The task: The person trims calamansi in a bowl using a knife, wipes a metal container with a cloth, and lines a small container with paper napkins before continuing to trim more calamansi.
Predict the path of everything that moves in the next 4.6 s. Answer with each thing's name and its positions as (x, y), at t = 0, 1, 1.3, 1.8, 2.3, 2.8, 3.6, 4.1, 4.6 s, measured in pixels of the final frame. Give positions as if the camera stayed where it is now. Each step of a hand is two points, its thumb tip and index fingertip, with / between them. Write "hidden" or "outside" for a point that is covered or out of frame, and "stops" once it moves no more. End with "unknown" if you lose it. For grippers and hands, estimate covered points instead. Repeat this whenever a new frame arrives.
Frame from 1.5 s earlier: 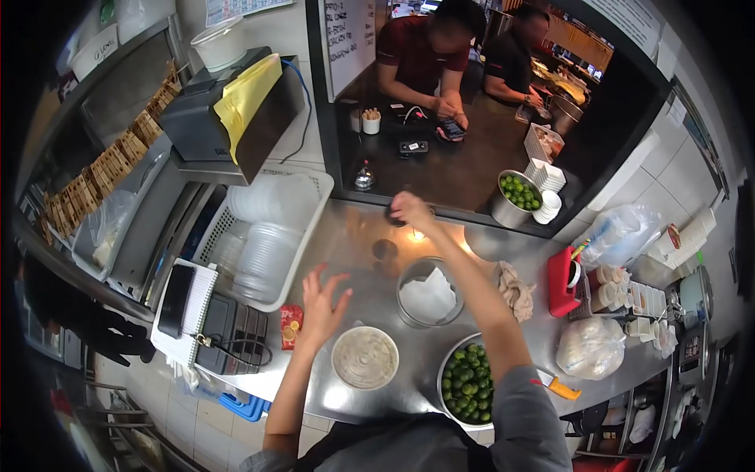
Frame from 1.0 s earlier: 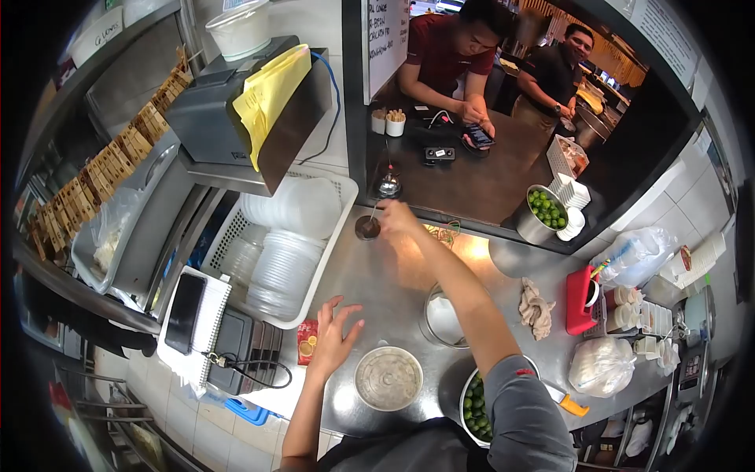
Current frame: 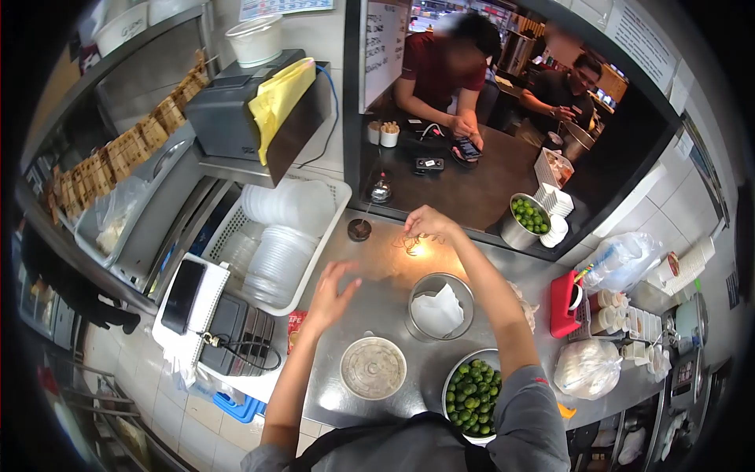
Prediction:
bunch of rubber bands: (414, 248) (414, 248) (414, 248) (414, 248) (417, 237) (387, 50) hidden hidden hidden
clear plastic tub lid: (254, 24) (254, 24) (254, 24) (257, 26) (260, 23) (259, 16) (242, 25) (236, 31) hidden
left hand: (360, 283)/(357, 266) (276, 100)/(284, 88) (256, 3)/(257, 0) (274, 18)/(250, 30) (265, 11)/(258, 13) (252, 23)/(263, 6) (232, 27)/(231, 27) (229, 26)/(228, 26) unknown
right hand: (410, 237)/(407, 232) (385, 188)/(362, 152) (429, 189)/(421, 178) (433, 238)/(436, 228) (408, 261)/(406, 254) (377, 67)/(380, 60) (235, 31)/(254, 23) (239, 26)/(253, 14) unknown

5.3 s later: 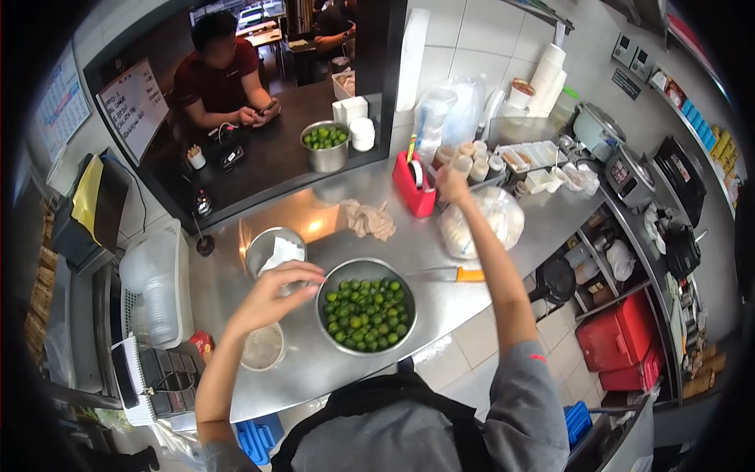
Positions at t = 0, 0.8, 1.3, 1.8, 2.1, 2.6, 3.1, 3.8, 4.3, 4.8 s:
strip of clear tape: hidden (478, 223) (483, 267) (305, 318) (258, 336) (257, 341) stops
beige wiping cloth: (367, 219) (367, 219) (367, 219) (367, 219) (367, 219) (367, 219) (367, 219) (342, 224) (381, 229) (404, 221)
small metal container lined with napkins: (275, 254) (275, 254) (275, 254) (275, 254) (275, 254) (275, 254) (275, 254) (284, 282) (284, 277) (324, 228)
left hand: (316, 294)/(322, 282) (425, 189)/(429, 197) (427, 196)/(426, 199) (222, 328)/(209, 329) (232, 348)/(221, 350) (214, 354)/(233, 333) (210, 338)/(212, 327) (249, 267)/(235, 261) (265, 263)/(267, 261) (300, 240)/(292, 225)
right hand: (439, 181)/(439, 178) (478, 234)/(487, 227) (490, 270)/(492, 267) (318, 311)/(318, 311) (284, 332)/(287, 329) (275, 320)/(266, 327) (328, 225)/(320, 217) (346, 226)/(335, 220) (400, 235)/(384, 228) (425, 245)/(428, 242)

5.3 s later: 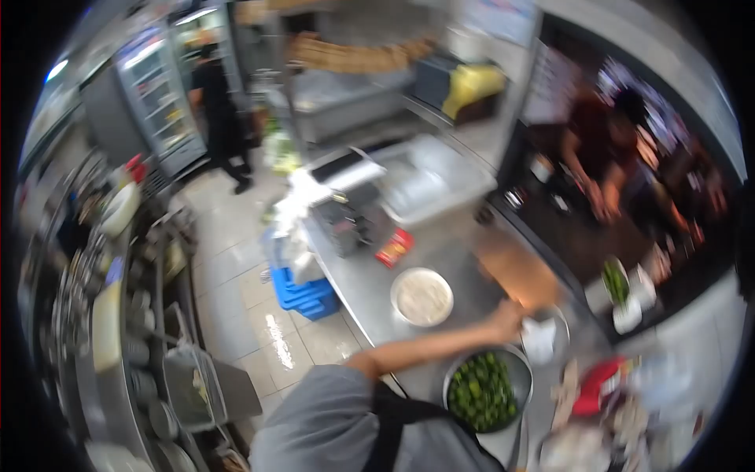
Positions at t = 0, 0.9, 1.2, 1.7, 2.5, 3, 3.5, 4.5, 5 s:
knife with orange handle: (519, 446) (521, 386) (510, 385) (504, 393) (485, 404) (488, 405) (517, 394) (492, 405) (486, 408)
green calamansi: hidden (481, 374) (479, 379) (469, 384) (476, 388) (475, 393) (540, 331) stops

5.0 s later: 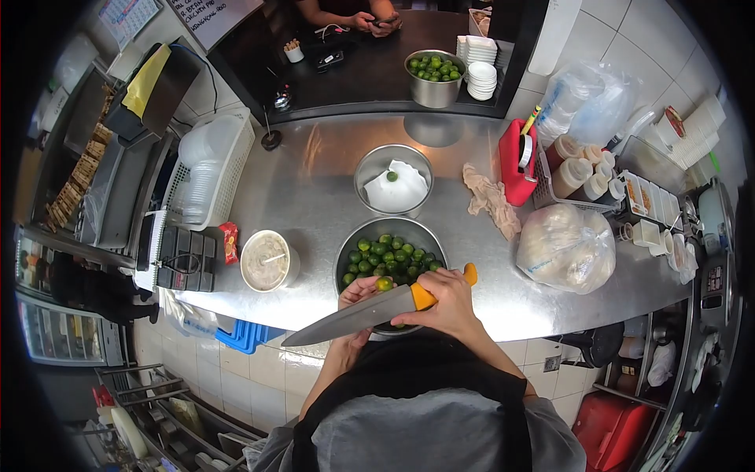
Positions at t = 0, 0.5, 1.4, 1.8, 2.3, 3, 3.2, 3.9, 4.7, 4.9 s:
knife with orange handle: (377, 309) (386, 298) (400, 238) (388, 246) (376, 250) (373, 251) (378, 247) (377, 298) (398, 279) (399, 258)
yellow-green calamansi: (385, 283) (389, 282) (410, 183) stops
green calamansi: hidden hidden hidden (401, 293) (401, 296) (395, 297) (397, 295) (382, 279) (383, 273) (390, 212)
left hand: (372, 289)/(378, 278) (373, 287)/(381, 279) (381, 281)/(375, 269) (401, 307)/(405, 286) (399, 309)/(399, 290) (396, 304)/(397, 285) (396, 304)/(399, 287) (372, 283)/(379, 275) (368, 272)/(377, 267) (385, 228)/(382, 215)
right hand: (397, 322)/(426, 294) (405, 310)/(434, 284) (431, 278)/(441, 287) (407, 295)/(417, 287) (409, 298)/(411, 293) (409, 297)/(408, 293) (412, 297)/(410, 292) (397, 313)/(430, 293) (418, 292)/(450, 278) (423, 279)/(445, 281)

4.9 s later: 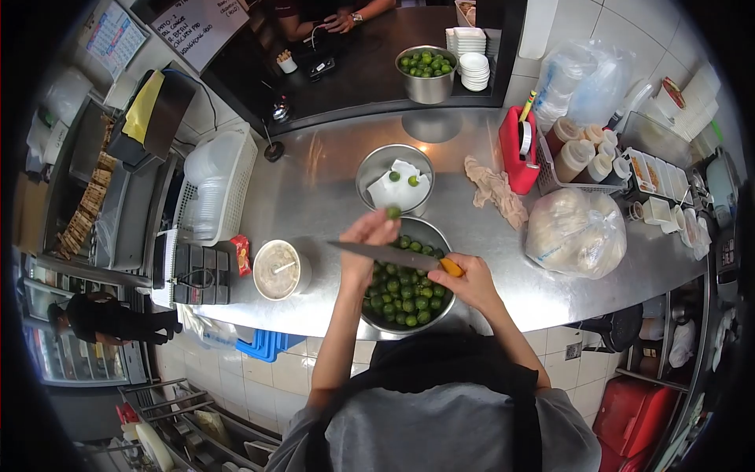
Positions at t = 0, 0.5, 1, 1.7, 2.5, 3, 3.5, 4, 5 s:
knife with orange handle: (403, 257) (410, 234) (389, 242) (393, 247) (401, 279) (406, 258) (401, 236) (400, 235) (383, 288)
green calamansi: (393, 212) (404, 174) stops
green calamansi: hidden hidden (409, 279) (399, 275) (394, 267) (399, 239) (395, 168) stops
green calamansi: hidden hidden hidden hidden hidden hidden hidden (409, 288) (391, 272)
left hand: (388, 228)/(384, 216) (392, 258)/(391, 243) (405, 287)/(407, 268) (394, 282)/(395, 267) (383, 275)/(388, 264) (383, 240)/(388, 231) (405, 273)/(392, 264) (412, 299)/(407, 281) (381, 279)/(385, 266)
right hand: (429, 276)/(451, 276) (435, 276)/(442, 270) (418, 279)/(426, 270) (426, 278)/(437, 270) (419, 294)/(452, 278) (430, 278)/(456, 272) (429, 279)/(439, 270) (418, 289)/(423, 280) (406, 301)/(437, 284)

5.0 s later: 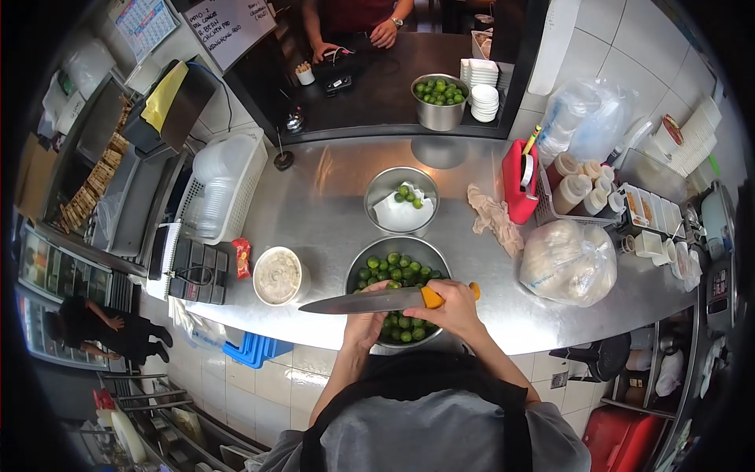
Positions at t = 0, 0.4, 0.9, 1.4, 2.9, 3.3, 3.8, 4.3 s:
knife with orange handle: (385, 301) (384, 307) (396, 300) (423, 245) (419, 258) (417, 258) (388, 293) (390, 300)
green calamansi: hidden hidden hidden hidden (405, 303) (407, 299) (389, 283) (387, 283)
left hand: (383, 293)/(387, 281) (384, 294)/(386, 282) (386, 292)/(394, 285) (385, 237)/(383, 223) (411, 313)/(402, 303) (403, 310)/(400, 295) (380, 291)/(386, 281) (376, 287)/(381, 280)
right hand: (406, 315)/(436, 301) (408, 316)/(438, 298) (416, 311)/(446, 294) (435, 290)/(444, 290) (420, 297)/(424, 298) (420, 295)/(424, 297) (409, 306)/(436, 297) (410, 311)/(440, 290)

